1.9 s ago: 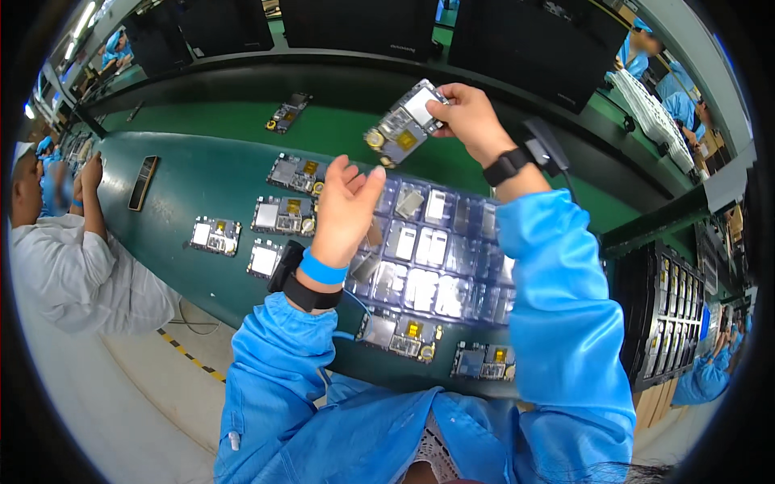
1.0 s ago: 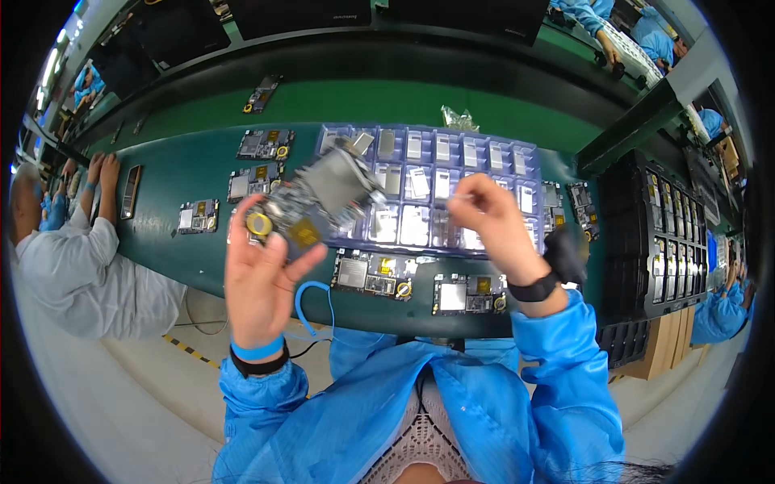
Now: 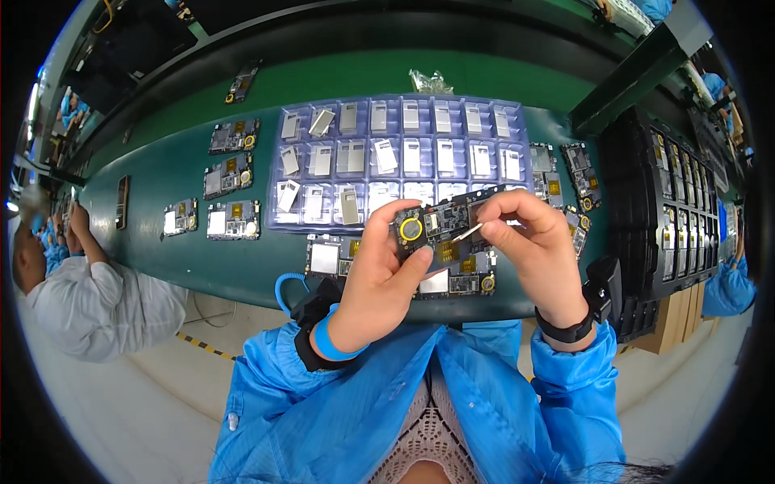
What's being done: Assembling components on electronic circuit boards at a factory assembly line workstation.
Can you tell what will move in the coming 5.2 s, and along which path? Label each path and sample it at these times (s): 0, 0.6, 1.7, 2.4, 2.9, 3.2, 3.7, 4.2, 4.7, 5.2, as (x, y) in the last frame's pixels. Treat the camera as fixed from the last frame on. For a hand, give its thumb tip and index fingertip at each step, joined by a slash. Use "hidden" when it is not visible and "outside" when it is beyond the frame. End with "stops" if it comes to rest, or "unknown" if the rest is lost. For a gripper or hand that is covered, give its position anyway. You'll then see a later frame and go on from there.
circuit board with yellow ring: (451, 226) (449, 234) (455, 234) (461, 223) (465, 231) (467, 234) (466, 224) (464, 223) (465, 229) (477, 229)
left hand: (429, 253)/(418, 202) (437, 257)/(428, 207) (443, 256)/(436, 208) (440, 237)/(429, 214) (442, 237)/(431, 213) (442, 234)/(430, 213) (439, 232)/(428, 210) (439, 231)/(427, 212) (439, 233)/(427, 213) (457, 233)/(445, 210)
right hand: (486, 229)/(481, 217) (471, 224)/(470, 220) (477, 224)/(477, 222) (475, 227)/(485, 224) (480, 224)/(500, 213) (477, 232)/(496, 205) (485, 226)/(499, 213) (483, 222)/(488, 216) (483, 217)/(499, 194) (490, 224)/(504, 210)

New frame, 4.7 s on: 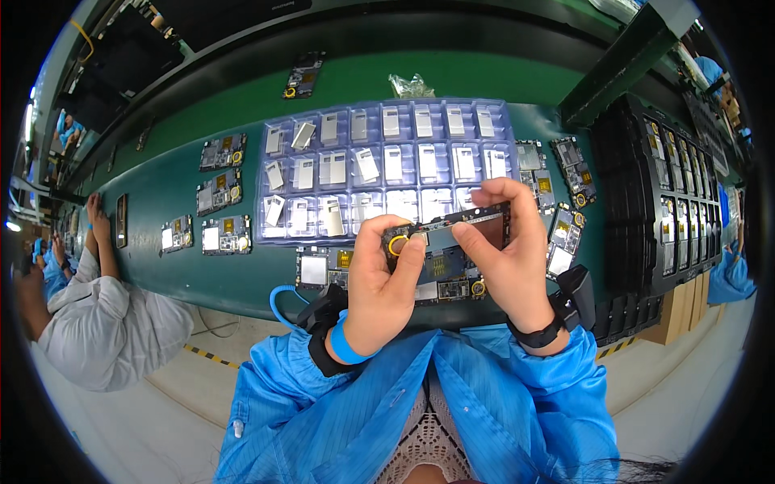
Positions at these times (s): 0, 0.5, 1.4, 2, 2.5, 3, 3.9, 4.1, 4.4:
circuit board with yellow ring: (446, 237) (459, 236) (718, 234) (694, 210) hidden hidden hidden hidden hidden
circuit board with yellow ring: (304, 75) (304, 75) (304, 75) (304, 75) (349, 68) (339, 34) (129, 248) (312, 238) (398, 231)
small metal shield cover: hidden hidden hidden hidden hidden hidden hidden (401, 158) (415, 223)
left hand: (419, 242)/(407, 223) (438, 241)/(425, 218) (364, 186)/(351, 160) (303, 148)/(297, 139) (364, 82)/(325, 85) (331, 39)/(312, 41) (116, 301)/(107, 269) (280, 265)/(265, 224) (374, 258)/(367, 219)
right hand: (463, 224)/(479, 200) (473, 230)/(486, 215) (723, 244)/(726, 249) (702, 219)/(704, 219) (718, 245)/(722, 247) unknown

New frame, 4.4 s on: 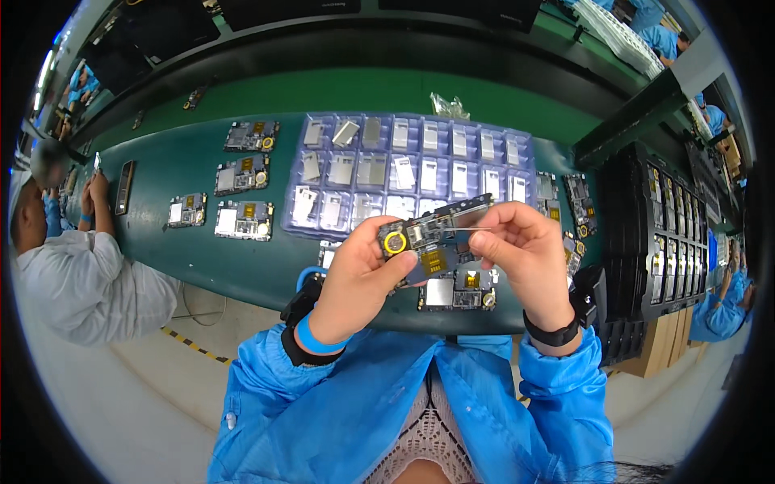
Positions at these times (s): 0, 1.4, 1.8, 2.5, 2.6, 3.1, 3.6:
circuit board with yellow ring: (436, 236) (466, 241) (465, 246) (472, 251) (471, 249) (501, 242) (711, 273)
small metal shield cover: (458, 230) (461, 248) (463, 250) (463, 250) (462, 250) (499, 242) hidden
left hand: (413, 258)/(408, 222) (447, 254)/(441, 246) (449, 256)/(444, 244) (452, 252)/(444, 246) (452, 250)/(442, 243) (484, 249)/(478, 232) (282, 101)/(280, 97)
right hand: (475, 235)/(479, 228) (476, 244)/(485, 239) (478, 245)/(492, 239) (477, 243)/(497, 231) (479, 241)/(499, 231) (520, 250)/(534, 230) (714, 284)/(715, 292)

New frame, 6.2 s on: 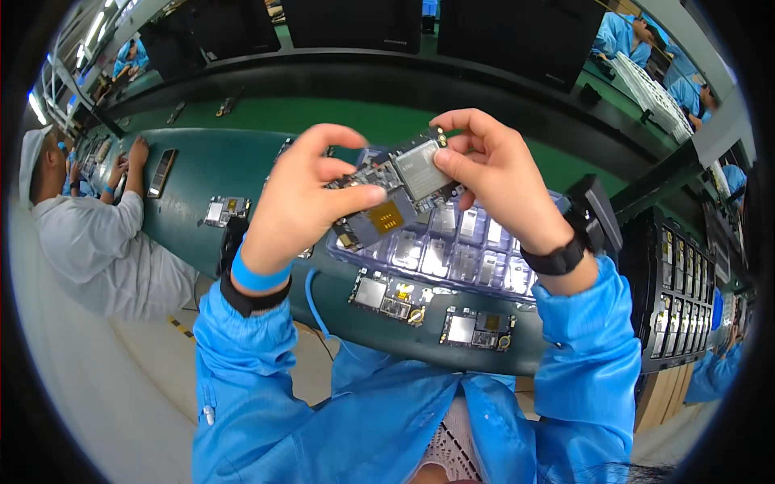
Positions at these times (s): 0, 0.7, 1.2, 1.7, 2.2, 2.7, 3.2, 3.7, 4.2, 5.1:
circuit board with yellow ring: (394, 188) (266, 229) (312, 232) (431, 270) (466, 287) (470, 289) (480, 284) (484, 291) (495, 296) (552, 299)
small metal shield cover: hidden (393, 180) (391, 178) (453, 253) (472, 283) (474, 285) (478, 289) (478, 291) (488, 296) (555, 298)
left hand: (374, 193)/(362, 148) (222, 249)/(229, 232) (264, 246)/(273, 230) (402, 270)/(414, 254) (451, 291)/(459, 275) (456, 292)/(467, 278) (462, 291)/(459, 281) (465, 292)/(459, 282) (479, 293)/(472, 290) (548, 296)/(541, 289)
right hand: (438, 159)/(438, 130) (404, 179)/(397, 174) (397, 170)/(402, 168) (467, 257)/(470, 254) (482, 285)/(487, 273) (485, 286)/(492, 275) (489, 288)/(500, 282) (498, 283)/(529, 261) (498, 292)/(516, 284) (564, 306)/(577, 290)

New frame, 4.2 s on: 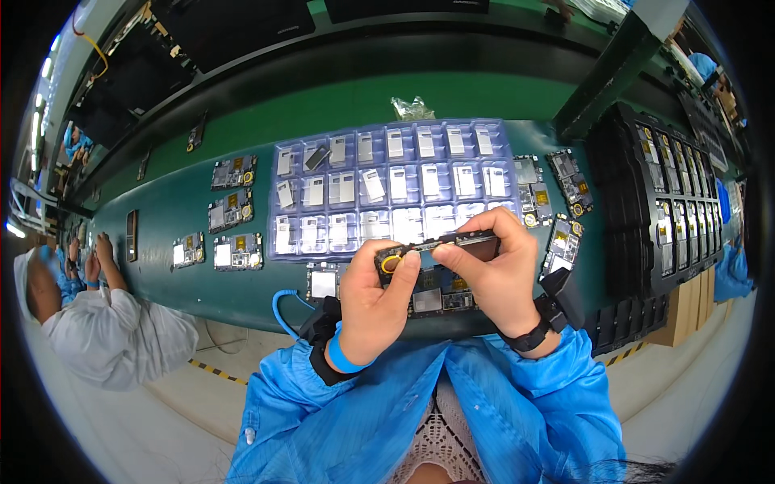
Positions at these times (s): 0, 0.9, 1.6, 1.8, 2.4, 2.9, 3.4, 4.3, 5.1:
circuit board with yellow ring: (437, 255) (507, 240) (733, 197) (717, 176) (715, 173) (716, 173) (712, 182) stops
small metal shield cover: (429, 258) (519, 239) hidden hidden hidden hidden hidden hidden hidden
black plastic slotted tray: (627, 322) (627, 322) (627, 322) (627, 322) (627, 322) (627, 322) (627, 322) (650, 324) (702, 377)
left hand: (415, 258)/(409, 255) (508, 240)/(499, 232) (277, 125)/(281, 126) (236, 146)/(239, 147) (192, 169)/(201, 166) (185, 175)/(193, 173) (215, 164)/(211, 160) (220, 143)/(228, 144) (248, 132)/(257, 121)
right hand: (441, 250)/(461, 235) (533, 247)/(546, 223) (727, 203)/(730, 207) (715, 182)/(716, 187) (707, 186)/(707, 182) (712, 179)/(712, 175) (719, 192)/(721, 190) (624, 333)/(616, 332) (675, 434)/(676, 425)

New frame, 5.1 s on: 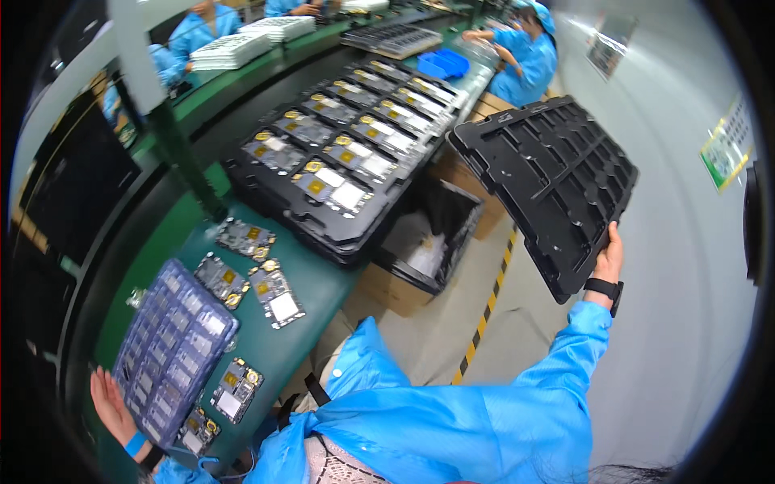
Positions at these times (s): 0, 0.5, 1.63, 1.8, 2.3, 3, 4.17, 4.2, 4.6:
black plastic slotted tray: (551, 181) (342, 133) (302, 146) (295, 148) (241, 190) stops
circuit board with yellow ring: hidden (90, 358) (90, 358) (90, 358) (93, 341) hidden (161, 389) (162, 389) (174, 386)
small metal shield cover: hidden hidden hidden (139, 366) (139, 366) (136, 362) (189, 372) stops
left hand: (92, 380)/(92, 370) (266, 282)/(248, 246) (84, 384)/(85, 380) (99, 376)/(100, 377) (112, 345)/(106, 357) unknown
right hand: (612, 221)/(603, 217) (429, 124)/(425, 125) (312, 186)/(292, 158) (305, 172)/(295, 142) (193, 241)/(175, 216) (129, 358)/(129, 348) (174, 368)/(174, 362) stops

